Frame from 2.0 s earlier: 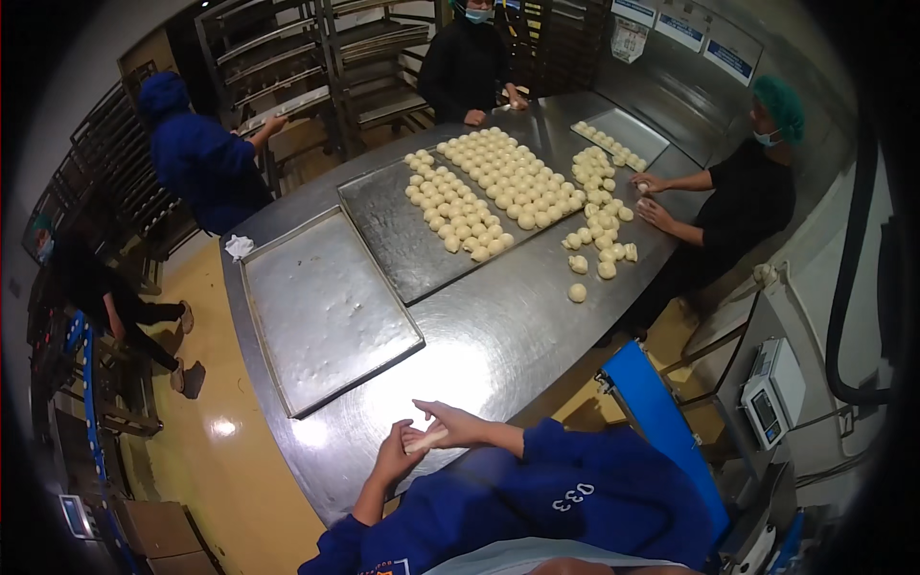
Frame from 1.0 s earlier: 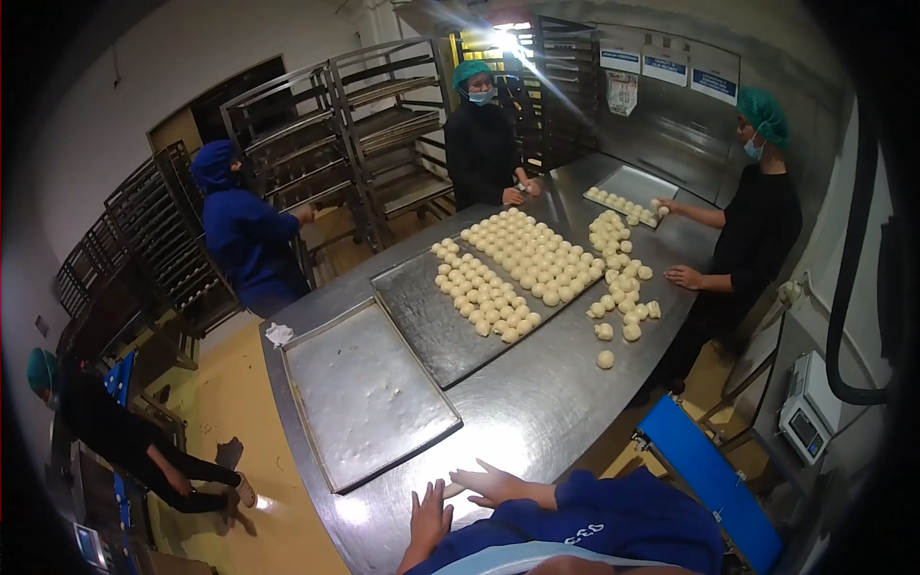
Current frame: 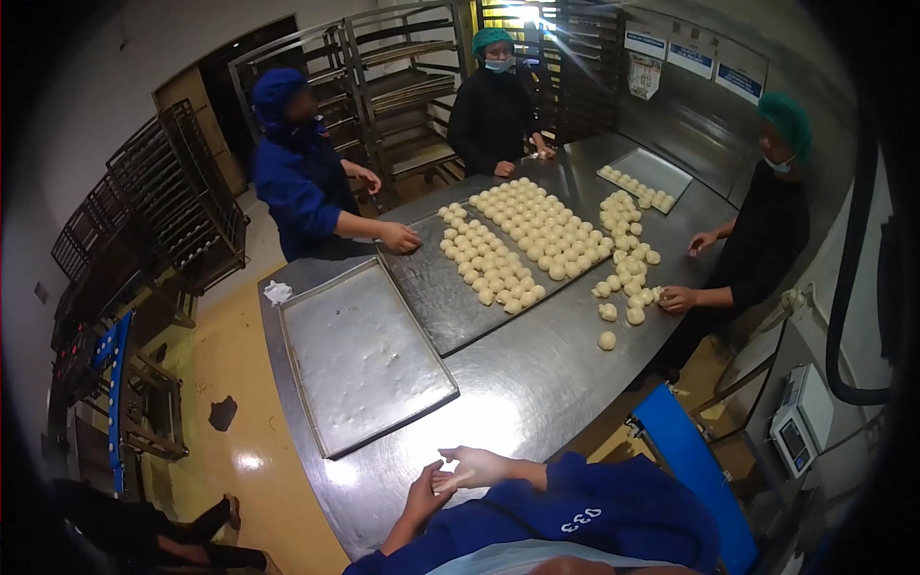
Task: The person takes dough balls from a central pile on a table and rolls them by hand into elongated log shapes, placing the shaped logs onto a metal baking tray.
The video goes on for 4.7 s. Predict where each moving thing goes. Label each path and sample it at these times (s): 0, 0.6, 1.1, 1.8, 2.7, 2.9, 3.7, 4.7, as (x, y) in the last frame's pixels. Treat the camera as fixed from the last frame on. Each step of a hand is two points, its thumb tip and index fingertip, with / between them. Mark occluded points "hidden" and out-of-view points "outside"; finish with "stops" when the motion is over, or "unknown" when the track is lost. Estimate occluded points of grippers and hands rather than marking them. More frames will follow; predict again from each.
pale dough piece: (450, 482) (462, 476) (447, 461) (443, 460) (451, 472) (446, 462) (453, 478) (372, 422)
left hand: (455, 490)/(441, 464) (446, 493)/(443, 480) (432, 476)/(429, 466) (435, 455)/(420, 430) (446, 486)/(439, 466) (440, 477)/(431, 456) (457, 489)/(438, 449) (373, 433)/(370, 414)
right hand: (449, 483)/(444, 452) (475, 473)/(458, 450) (465, 454)/(453, 435) (454, 446)/(447, 405) (476, 472)/(457, 441) (467, 464)/(449, 432) (469, 479)/(444, 448) (394, 424)/(369, 392)

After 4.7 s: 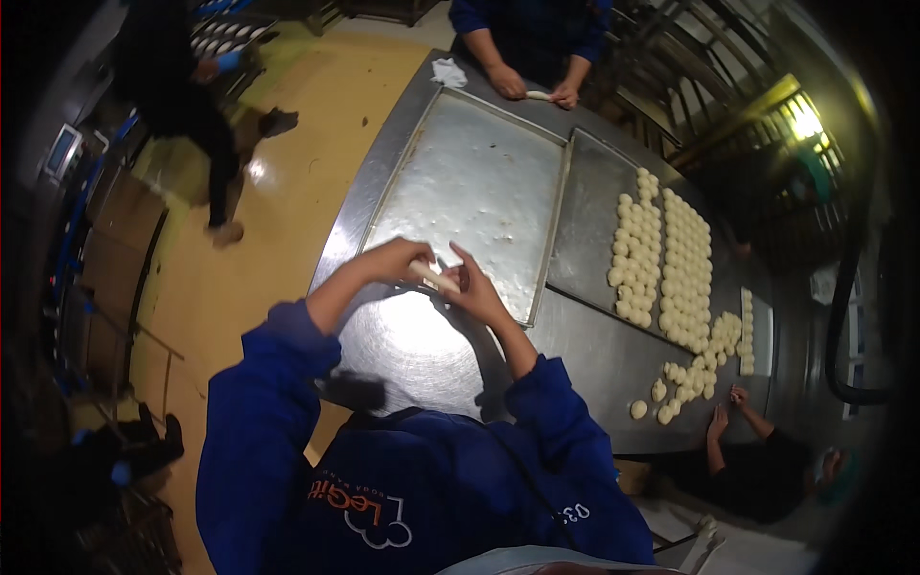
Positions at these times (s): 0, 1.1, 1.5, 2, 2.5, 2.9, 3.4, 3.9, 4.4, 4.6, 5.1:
pale dough piece: (433, 277) (412, 257) stops
pale dough piece: hidden hidden hidden hidden hidden hidden hidden (608, 264) (636, 259) (674, 285) (463, 350)
left hand: (416, 282)/(430, 261) (387, 248)/(388, 244) (371, 254)/(373, 242) (333, 324)/(326, 300) (327, 318)/(321, 293) (319, 318)/(310, 292) (336, 330)/(315, 308) (338, 332)/(316, 310) (336, 332)/(314, 310) (339, 330)/(318, 309) (445, 349)/(461, 342)
right hand: (442, 292)/(451, 243) (441, 273)/(437, 233) (437, 267)/(441, 262) (483, 324)/(485, 311) (545, 366)/(548, 361) (549, 357)/(553, 349) (601, 268)/(597, 253) (601, 272)/(601, 267) (629, 264)/(638, 253) (662, 285)/(678, 271) (451, 364)/(462, 333)

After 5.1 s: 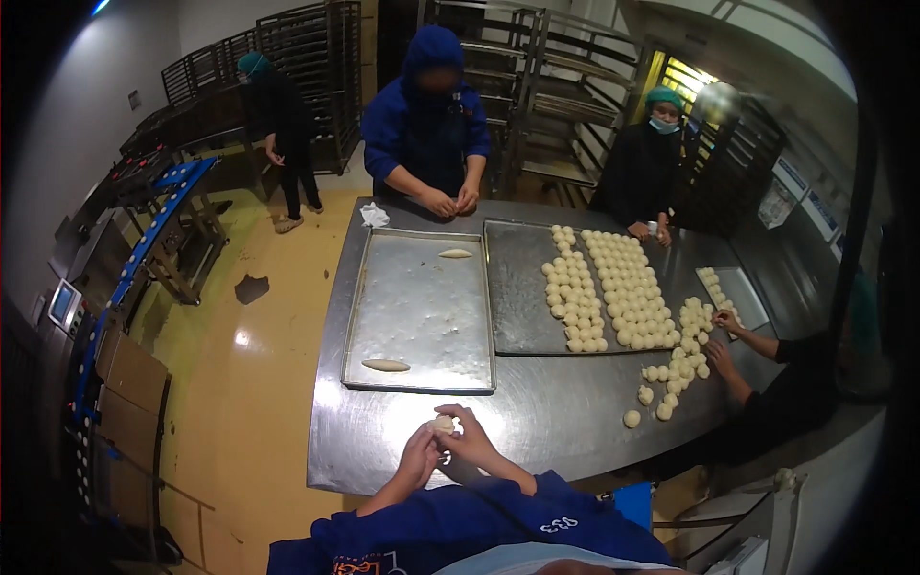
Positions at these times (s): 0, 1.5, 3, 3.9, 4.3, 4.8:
pale dough piece: (444, 424) (455, 436) (438, 444) (464, 407) (470, 424) (465, 433)
left hand: (430, 428)/(444, 421) (439, 436)/(452, 438) (434, 447)/(440, 443) (452, 407)/(459, 398) (458, 423)/(463, 417) (460, 438)/(457, 430)
right hand: (436, 435)/(437, 409) (453, 447)/(453, 421) (444, 441)/(443, 434) (493, 414)/(494, 392) (480, 422)/(475, 416) (469, 436)/(468, 428)

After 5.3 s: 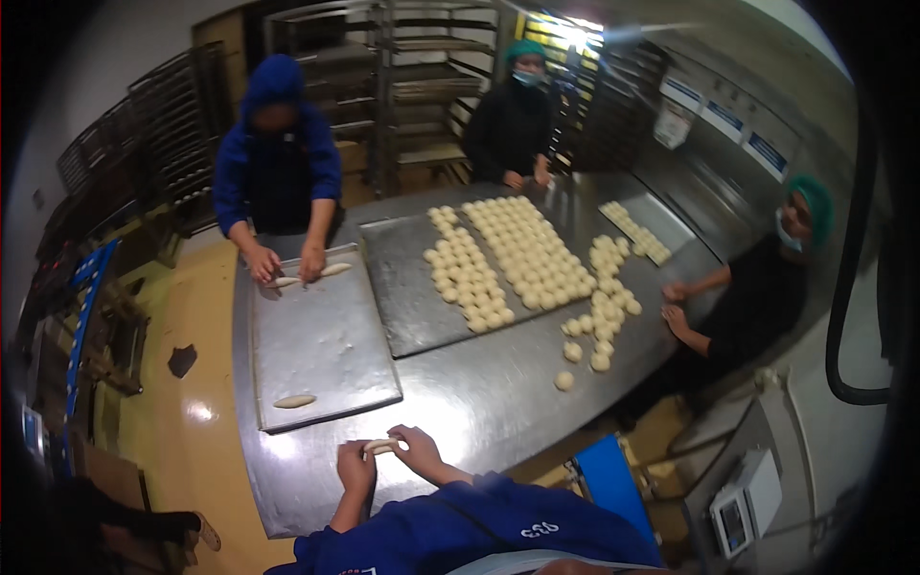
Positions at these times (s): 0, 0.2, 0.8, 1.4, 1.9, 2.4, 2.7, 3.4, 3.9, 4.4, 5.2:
pale dough piece: (381, 446) (380, 446) (382, 450) (381, 450) (380, 450) (389, 448) (377, 450) (383, 452) (385, 455) (380, 456) (384, 466)
left hand: (369, 450)/(367, 444) (366, 455)/(362, 442) (353, 473)/(360, 457) (353, 467)/(357, 457) (354, 467)/(356, 457) (370, 475)/(365, 453) (385, 483)/(381, 457) (382, 482)/(382, 457) (379, 492)/(386, 469) (373, 449)/(368, 430) (382, 475)/(375, 451)
right hand: (392, 444)/(390, 434) (390, 446)/(388, 438) (420, 462)/(404, 446) (420, 454)/(410, 443) (422, 454)/(410, 444) (423, 455)/(412, 444) (407, 473)/(388, 454) (406, 475)/(387, 457) (412, 482)/(394, 466) (385, 448)/(381, 419) (390, 472)/(376, 439)

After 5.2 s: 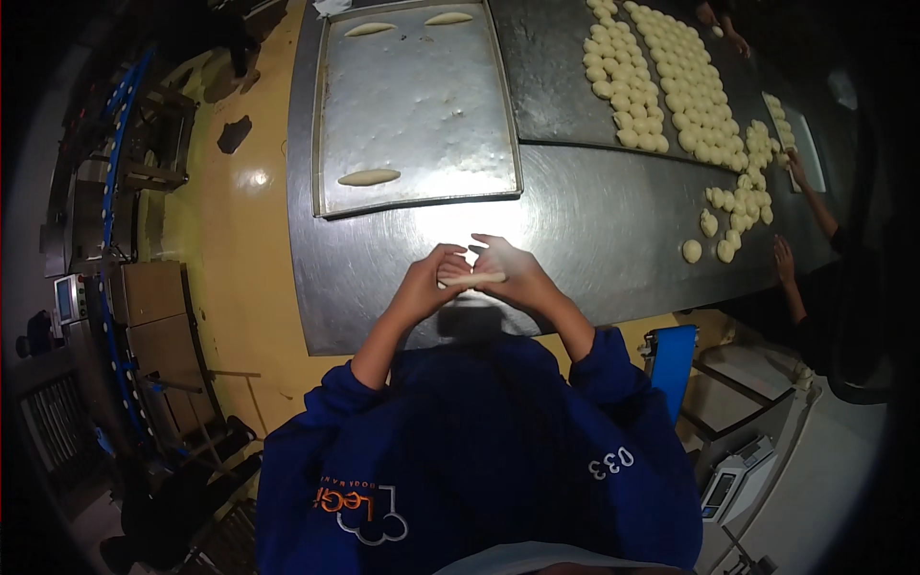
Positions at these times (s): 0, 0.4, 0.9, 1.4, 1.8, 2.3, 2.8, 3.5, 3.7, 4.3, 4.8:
pale dough piece: (473, 279) (481, 262) (474, 263) (474, 276) (476, 305) (460, 169) stops
pale dough piece: hidden hidden hidden hidden hidden hidden hidden hidden hidden (627, 123) (625, 102)
left hand: (465, 287)/(465, 254) (454, 278)/(458, 242) (466, 261)/(456, 211) (457, 279)/(453, 240) (461, 307)/(474, 281) (448, 177)/(447, 163) (438, 180)/(440, 166) (423, 179)/(424, 171) (416, 214)/(416, 198) (431, 283)/(430, 249) (420, 284)/(420, 255)
right hand: (478, 287)/(471, 241) (510, 258)/(510, 224) (483, 260)/(492, 203) (493, 283)/(498, 237) (496, 304)/(472, 260) (481, 180)/(462, 141) (499, 173)/(486, 145) (514, 175)/(516, 162) (533, 221)/(541, 201) (550, 249)/(553, 234) (607, 112)/(622, 95)

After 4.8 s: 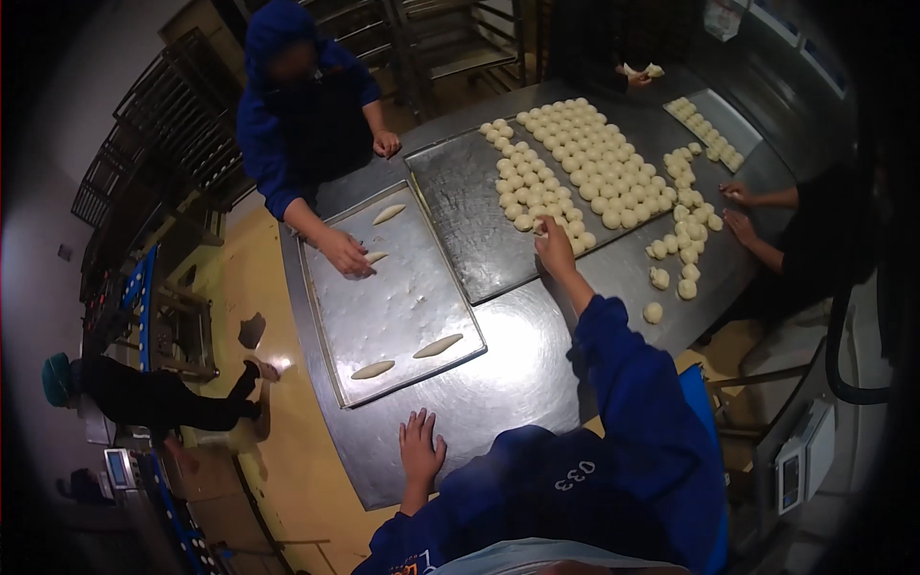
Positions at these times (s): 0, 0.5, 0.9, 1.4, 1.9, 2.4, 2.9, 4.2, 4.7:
pale dough piece: (540, 224) (520, 226) (499, 249) (431, 400) (441, 422) (453, 411) (455, 416) (457, 427) (466, 463)
left hand: (440, 439)/(432, 417) (436, 447)/(429, 425) (435, 443)/(428, 421) (420, 404)/(430, 383) (444, 425)/(436, 411) (451, 413)/(448, 407) (426, 432)/(432, 417) (455, 422)/(444, 396) (468, 464)/(462, 435)
right hand: (533, 239)/(538, 217) (519, 236)/(514, 194) (496, 261)/(484, 232) (442, 412)/(424, 387) (447, 423)/(444, 407) (470, 409)/(466, 397) (500, 410)/(488, 397) (462, 421)/(453, 388) (475, 461)/(458, 424)

